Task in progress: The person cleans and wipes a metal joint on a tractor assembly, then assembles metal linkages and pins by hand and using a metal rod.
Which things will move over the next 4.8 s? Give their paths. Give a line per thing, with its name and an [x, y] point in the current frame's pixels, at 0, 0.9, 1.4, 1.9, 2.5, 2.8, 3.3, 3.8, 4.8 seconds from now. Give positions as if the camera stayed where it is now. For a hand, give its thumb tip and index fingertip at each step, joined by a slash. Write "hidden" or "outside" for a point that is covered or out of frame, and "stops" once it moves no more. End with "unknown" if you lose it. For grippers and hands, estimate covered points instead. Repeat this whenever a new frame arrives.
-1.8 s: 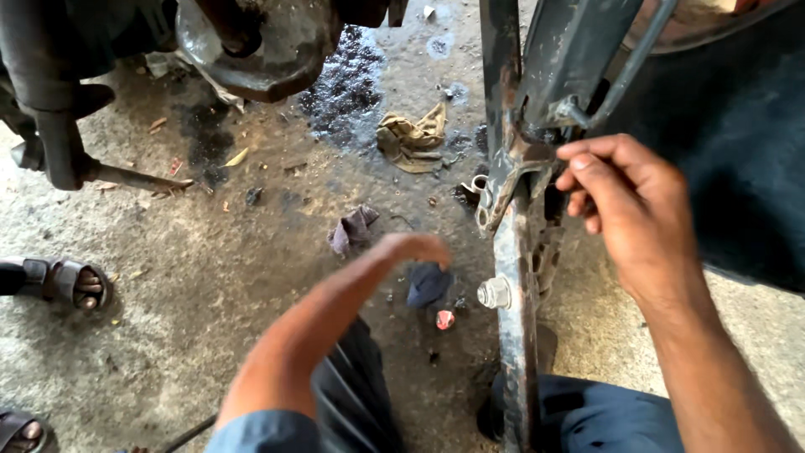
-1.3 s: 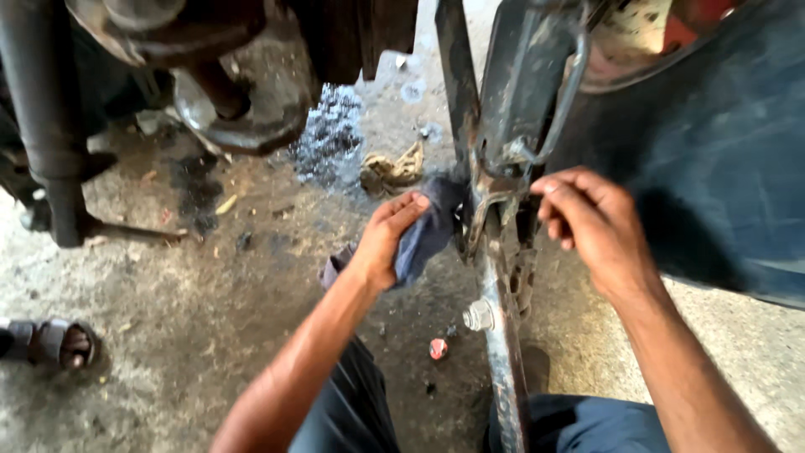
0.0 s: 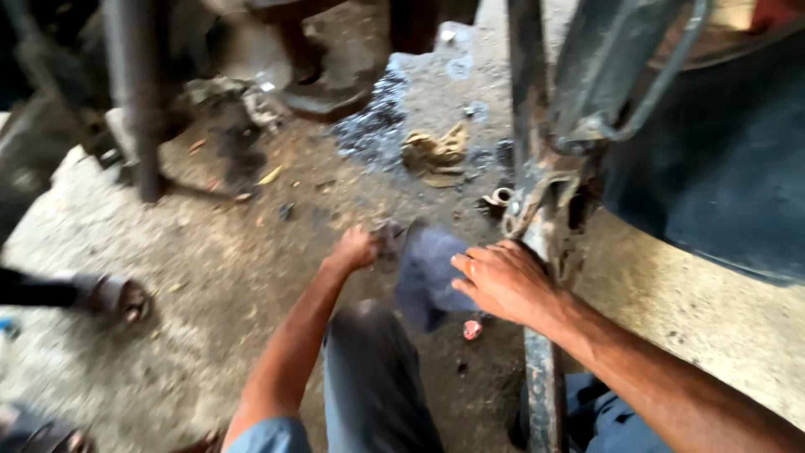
dark blue rag: [430, 274] [475, 335] stops
small purple rag: [385, 242] [568, 171] [519, 174] [540, 167] [516, 152] [530, 157] [544, 170] [570, 186] [394, 178]
left hand: [373, 248]/[379, 240] [551, 208]/[601, 178] [534, 209]/[542, 181] [477, 192]/[529, 172] [509, 173]/[511, 154] [541, 176]/[533, 166] [540, 187]/[544, 169] [558, 200]/[558, 180] [385, 192]/[379, 187]
right hand: [457, 286]/[462, 270] [461, 297]/[466, 292] [466, 294]/[474, 293] [468, 294]/[477, 292] [473, 294]/[477, 293] [474, 291]/[480, 291] [467, 290]/[478, 294] [479, 291]/[483, 290] [481, 304]/[485, 297]

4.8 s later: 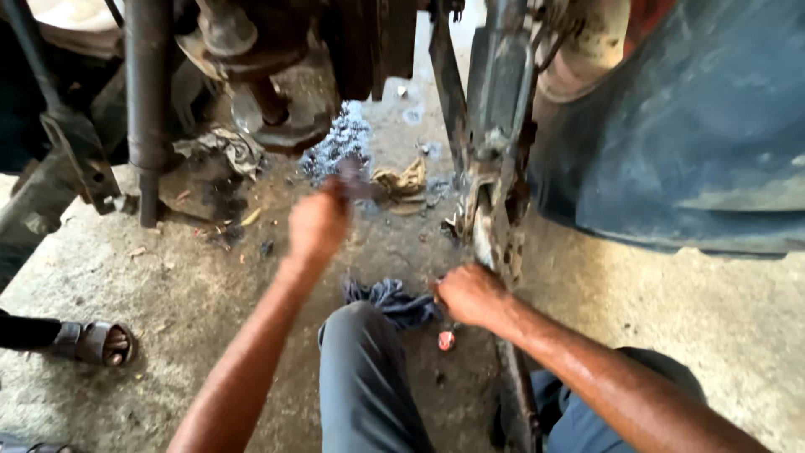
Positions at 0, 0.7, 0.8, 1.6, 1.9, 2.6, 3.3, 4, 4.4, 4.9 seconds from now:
dark blue rag: [395, 303] [366, 279] [360, 284] [173, 379] outside outside outside outside outside outside
small purple rag: [355, 182] [264, 224] stops
long flat steel lower link arm: [501, 321] [501, 321] [501, 321] [386, 295] [396, 277] [397, 278] [404, 270] [403, 285] [376, 277] [395, 270]
left hand: [347, 195]/[342, 192] [364, 320]/[367, 306] [365, 323]/[363, 318] [195, 336]/[196, 313] [409, 415]/[362, 396] [424, 396]/[401, 395] [417, 393]/[399, 393] [409, 404]/[377, 398] [385, 404]/[355, 406] [401, 391]/[377, 402]
right hand: [437, 295]/[442, 289] [458, 247]/[450, 236] [444, 263]/[432, 249] [366, 250]/[356, 247] [356, 246]/[345, 241] [352, 228]/[355, 224] [424, 377]/[392, 371] [420, 385]/[386, 380] [395, 368]/[365, 366] [412, 382]/[381, 379]

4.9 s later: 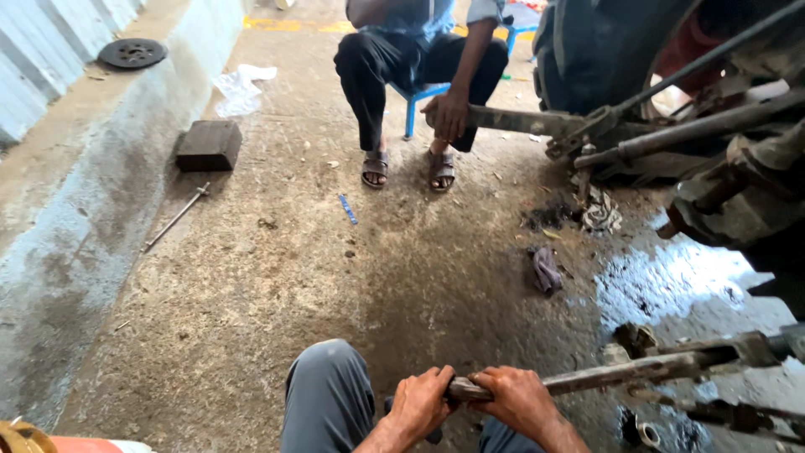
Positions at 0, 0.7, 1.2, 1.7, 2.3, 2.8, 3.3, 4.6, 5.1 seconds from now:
dark blue rag: [430, 433] [440, 438] [437, 440] [438, 434] [440, 433] [432, 432] [444, 445] hidden hidden
long flat steel lower link arm: [597, 375] [615, 385] [610, 379] [608, 377] [607, 381] [602, 377] [630, 414] outside outside
left hand: [456, 401]/[448, 378] [463, 410]/[462, 387] [462, 409]/[455, 390] [457, 402]/[452, 380] [460, 406]/[459, 382] [457, 405]/[452, 386] [474, 423]/[471, 400] outside outside
right hand: [473, 409]/[470, 380] [485, 415]/[486, 392] [480, 416]/[481, 393] [480, 412]/[478, 373] [480, 410]/[475, 382] [481, 411]/[486, 394] [496, 431]/[500, 414] outside outside

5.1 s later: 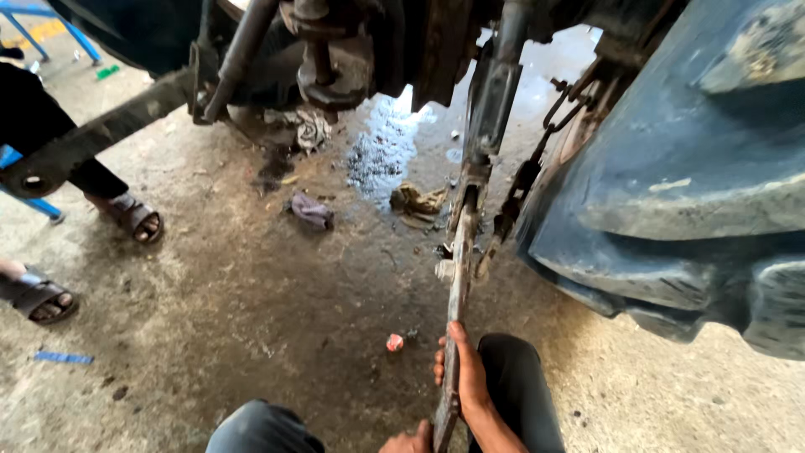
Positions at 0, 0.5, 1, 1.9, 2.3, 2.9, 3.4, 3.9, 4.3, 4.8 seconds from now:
dark blue rag: hidden outside outside outside [342, 428] outside [388, 448] outside [302, 443] [302, 443]
long flat steel lower link arm: [458, 299] [457, 306] [463, 301] [453, 283] [437, 265] [414, 269] [409, 262] [422, 262] [420, 260] [409, 254]
left hand: [432, 446]/[426, 433] [452, 440]/[415, 417] [447, 431]/[424, 417] [429, 415]/[411, 396] [385, 392]/[378, 379] [353, 413]/[323, 411] [354, 399]/[346, 404] [331, 406]/[318, 406] [286, 362]/[285, 365] [208, 321]/[202, 320]
right hand: [458, 327]/[443, 343] [455, 334]/[438, 339] [452, 325]/[442, 335] [449, 267]/[463, 230] [401, 372]/[384, 338] [389, 349]/[370, 317] [368, 392]/[355, 365] [378, 385]/[364, 361] [379, 387]/[365, 364] [373, 373]/[352, 354]

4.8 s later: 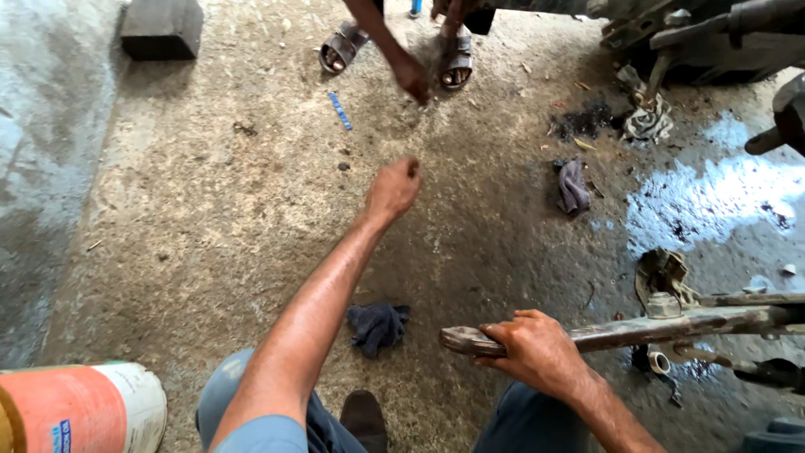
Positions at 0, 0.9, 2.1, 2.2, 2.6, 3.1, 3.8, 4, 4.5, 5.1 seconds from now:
long flat steel lower link arm: [616, 333] [580, 326] [574, 334] [574, 334] [578, 323] [581, 346] [675, 434] stops
thin steel rod with collar: hidden [437, 267] [450, 316] [451, 317] [450, 311] [398, 244] hidden hidden hidden hidden
left hand: [420, 172]/[416, 164] [442, 271]/[441, 265] [438, 327]/[453, 310] [440, 327]/[454, 314] [436, 321]/[453, 309] [473, 229]/[471, 211] [615, 402]/[651, 356] [622, 410]/[654, 363] outside outside
right hand: [482, 365]/[481, 328] [479, 356]/[482, 322] [472, 357]/[476, 323] [472, 358]/[477, 323] [473, 352]/[474, 319] [444, 371]/[452, 353] outside outside outside outside

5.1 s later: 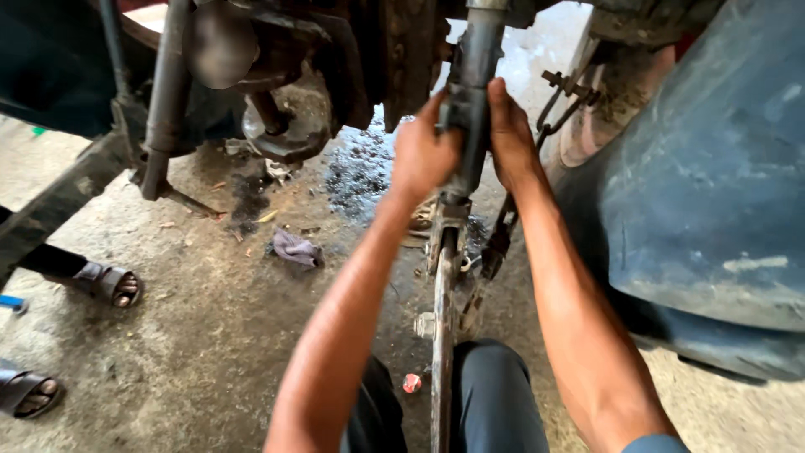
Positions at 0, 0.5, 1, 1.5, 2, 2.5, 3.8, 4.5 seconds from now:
grey adjusting sleeve with loop handles: [465, 138] [448, 131] [465, 137] [466, 142] [467, 134] [452, 137] stops
left hand: [453, 129]/[443, 87] [428, 93]/[429, 72] [517, 143]/[432, 82] [469, 144]/[445, 72] [440, 109]/[443, 89] [428, 91]/[431, 86] [421, 50]/[430, 83] [425, 73]/[439, 81]
right hand: [502, 87]/[469, 98] [450, 132]/[484, 135] [533, 112]/[511, 122] [508, 87]/[467, 96] [510, 94]/[494, 106] [508, 118]/[496, 137] [414, 140]/[490, 80] [459, 151]/[467, 84]

